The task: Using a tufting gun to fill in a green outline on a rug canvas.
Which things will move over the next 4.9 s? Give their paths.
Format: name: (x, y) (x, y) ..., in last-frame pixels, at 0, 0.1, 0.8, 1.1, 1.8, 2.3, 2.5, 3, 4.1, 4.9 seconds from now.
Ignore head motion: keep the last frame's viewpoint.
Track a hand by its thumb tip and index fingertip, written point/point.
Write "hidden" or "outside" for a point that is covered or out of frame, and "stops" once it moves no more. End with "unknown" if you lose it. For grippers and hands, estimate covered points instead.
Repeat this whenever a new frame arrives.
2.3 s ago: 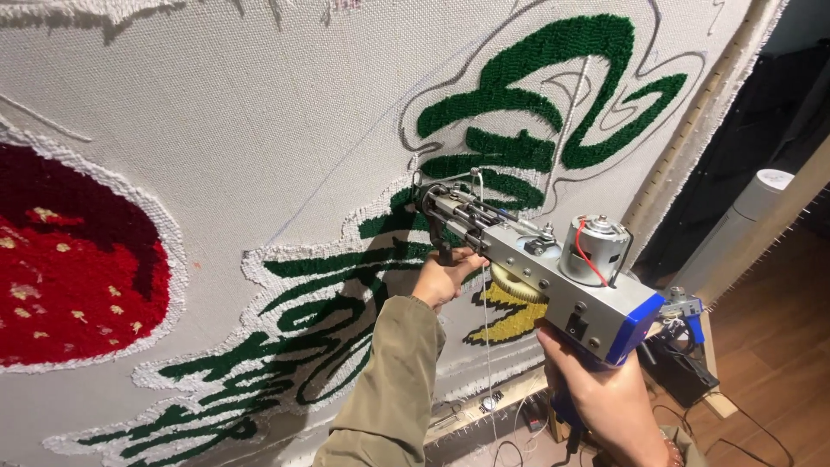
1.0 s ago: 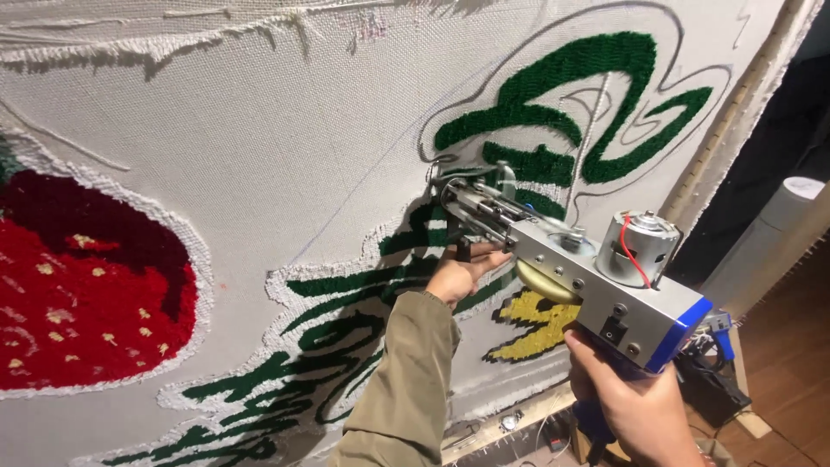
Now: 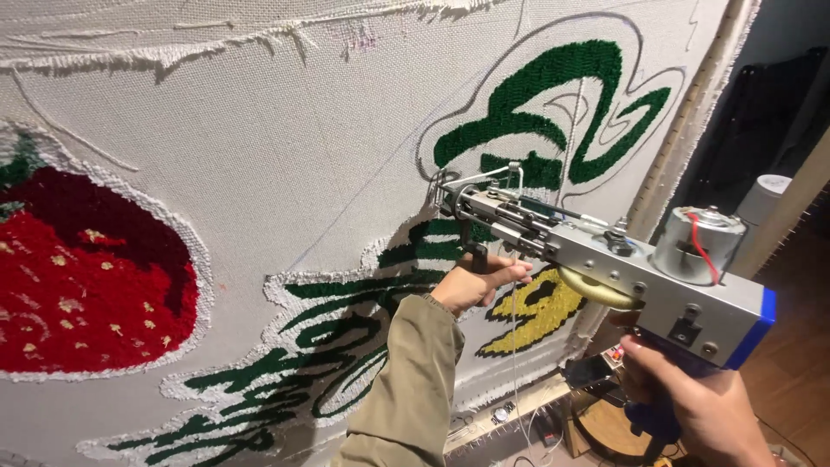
silver and blue tufting gun: (629, 279) (639, 281) (621, 300) (610, 295) (573, 276) (558, 266) (563, 261) (561, 262) (618, 269) (626, 301)
left hand: (523, 269)/(531, 268) (529, 272)/(537, 270) (532, 299)/(536, 298) (528, 297)/(531, 297) (511, 271)/(512, 269) (499, 254)/(495, 263) (501, 247)/(493, 248) (498, 247)/(491, 248) (528, 262)/(532, 261) (539, 301)/(539, 303)
right hand: (626, 344)/(633, 341) (636, 348)/(648, 351) (629, 367)/(632, 365) (619, 359)/(628, 369) (573, 334)/(575, 317) (555, 315)/(575, 305) (555, 313)/(558, 296) (553, 309)/(575, 294) (616, 339)/(619, 332) (633, 366)/(636, 389)

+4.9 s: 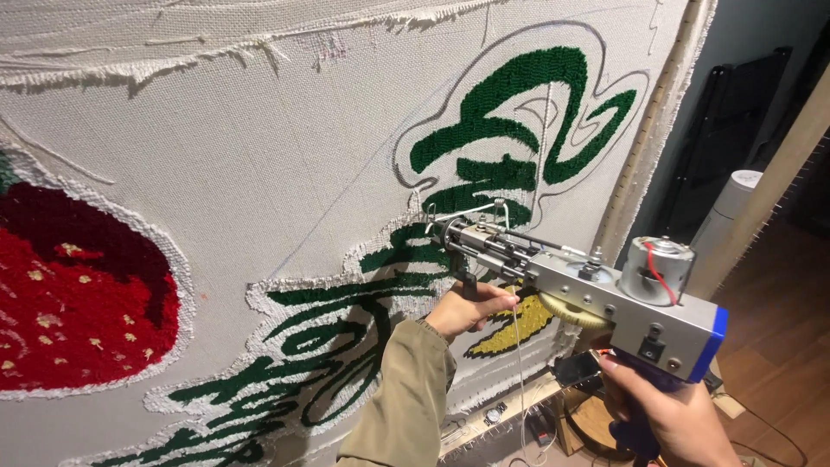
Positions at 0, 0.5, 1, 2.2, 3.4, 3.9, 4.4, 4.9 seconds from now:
silver and blue tufting gun: (597, 297) (574, 287) (546, 273) (541, 265) (553, 246) (595, 266) (631, 276) (647, 278)
left hand: (514, 300)/(516, 302) (503, 296)/(504, 298) (488, 273)/(491, 274) (482, 256)/(476, 256) (482, 243)/(483, 235) (506, 262)/(513, 261) (526, 274)/(530, 262) (421, 198)/(430, 196)
right hand: (604, 361)/(608, 382) (580, 346)/(590, 364) (543, 329)/(555, 307) (530, 310)/(552, 299) (538, 305)/(541, 312) (594, 331)/(601, 335) (633, 344)/(650, 357) (647, 346)/(664, 357)

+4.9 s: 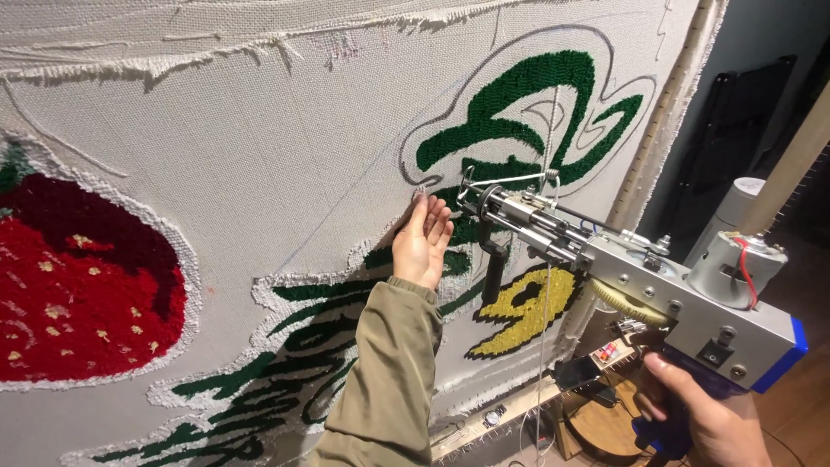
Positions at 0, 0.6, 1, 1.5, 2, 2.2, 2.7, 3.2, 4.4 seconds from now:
silver and blue tufting gun: (648, 285) (635, 298) (598, 293) (589, 285) (560, 260) (545, 256) (554, 255) (618, 290) (573, 294)
left hand: (424, 201)/(433, 199) (462, 261)/(465, 234) (507, 276)/(492, 275) (503, 273)/(497, 280) (495, 254)/(476, 262) (487, 245)/(476, 253) (489, 243)/(463, 247) (520, 269)/(513, 271) (503, 286)/(498, 286)
right hand: (648, 353)/(664, 364) (636, 364)/(644, 359) (602, 360)/(610, 367) (592, 351)/(598, 356) (556, 328)/(559, 317) (541, 318)/(546, 325) (546, 315)/(545, 310) (622, 360)/(629, 363) (579, 351)/(586, 364)

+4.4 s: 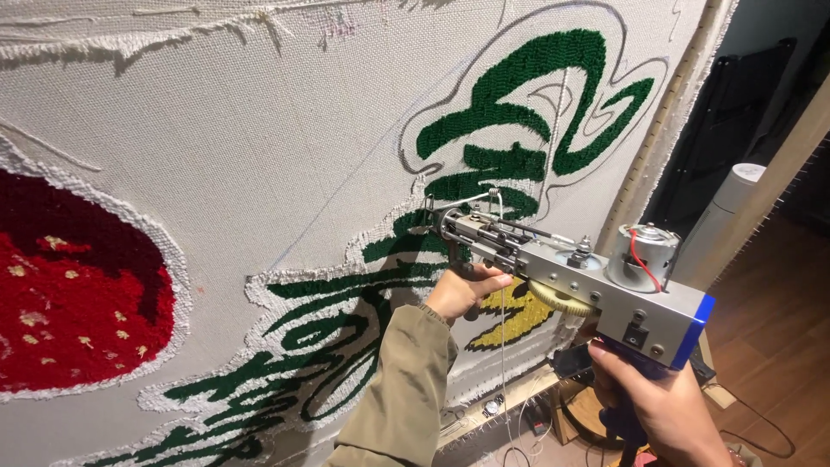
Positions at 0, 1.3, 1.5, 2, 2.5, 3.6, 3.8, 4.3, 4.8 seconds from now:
silver and blue tufting gun: (584, 288) (554, 264) (554, 263) (555, 264) (553, 259) (623, 276) (638, 280) (629, 289) (597, 269)
left hand: (509, 280)/(504, 280) (488, 246)/(483, 245) (485, 251)/(467, 267) (491, 241)/(489, 237) (488, 241)/(476, 244) (525, 256)/(520, 267) (532, 261)/(510, 262) (531, 274)/(529, 273) (517, 260)/(512, 260)
right hand: (592, 348)/(600, 362) (553, 319)/(563, 300) (553, 321)/(567, 300) (554, 316)/(571, 297) (550, 306)/(582, 302) (626, 350)/(622, 347) (639, 356)/(646, 368) (632, 356)/(646, 360) (598, 336)/(604, 346)

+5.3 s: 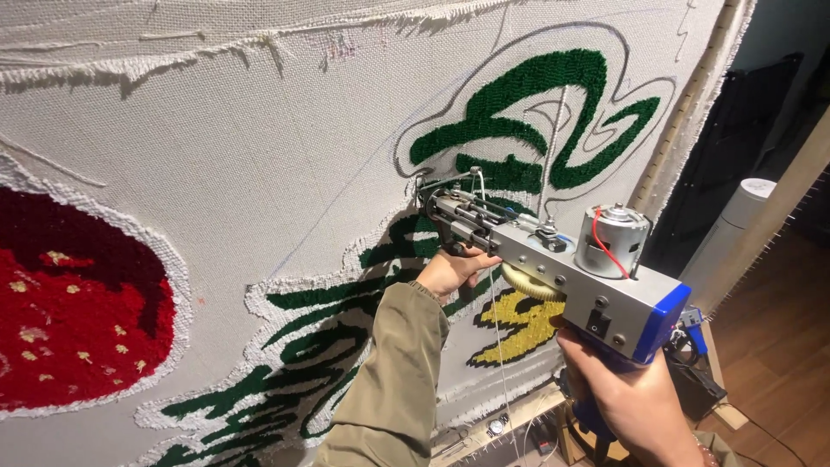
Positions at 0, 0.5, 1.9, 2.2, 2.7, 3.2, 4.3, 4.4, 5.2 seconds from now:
silver and blue tufting gun: (562, 272) (553, 264) (648, 301) (622, 295) (594, 274) (558, 263) (603, 273) (624, 280) (625, 288)
left hand: (500, 256)/(480, 273) (486, 247)/(474, 262) (537, 284)/(538, 282) (525, 286)/(528, 285) (515, 273)/(515, 274) (491, 252)/(491, 264) (510, 267)/(509, 264) (525, 269)/(524, 266) (530, 280)/(532, 283)
right hand: (564, 339)/(570, 314) (550, 325)/(553, 312) (652, 375)/(665, 381) (628, 364)/(631, 358) (599, 340)/(602, 347) (561, 328)/(558, 320) (600, 340)/(617, 343) (625, 353)/(633, 354) (627, 359)/(643, 381)

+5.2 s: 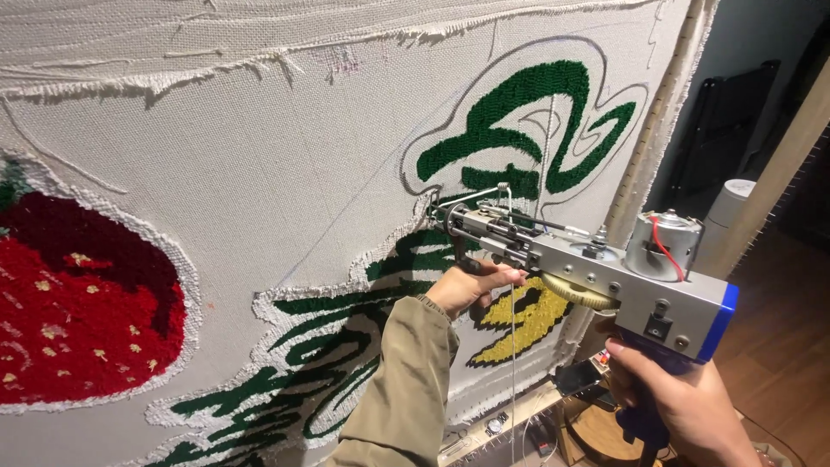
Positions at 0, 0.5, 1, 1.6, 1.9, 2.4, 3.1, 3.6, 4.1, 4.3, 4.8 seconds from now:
silver and blue tufting gun: (606, 279) (576, 265) (550, 272) (555, 256) (571, 260) (648, 283) (604, 270) (580, 268) (547, 258) (548, 254) (566, 256)
left hand: (518, 275)/(520, 278) (502, 257)/(505, 258) (482, 250)/(491, 261) (486, 239)/(488, 243) (500, 251)/(498, 251) (539, 277)/(543, 275) (520, 265)/(516, 271) (504, 256)/(509, 266) (485, 248)/(488, 252) (487, 244)/(477, 261) (490, 242)/(493, 241)
right hand: (608, 344)/(623, 364) (583, 330)/(580, 321) (549, 328)/(564, 309) (550, 315)/(553, 302) (569, 324)/(574, 327) (648, 355)/(667, 357) (614, 332)/(619, 335) (588, 333)/(588, 327) (550, 321)/(561, 306) (549, 314)/(548, 309) (563, 317)/(560, 312)

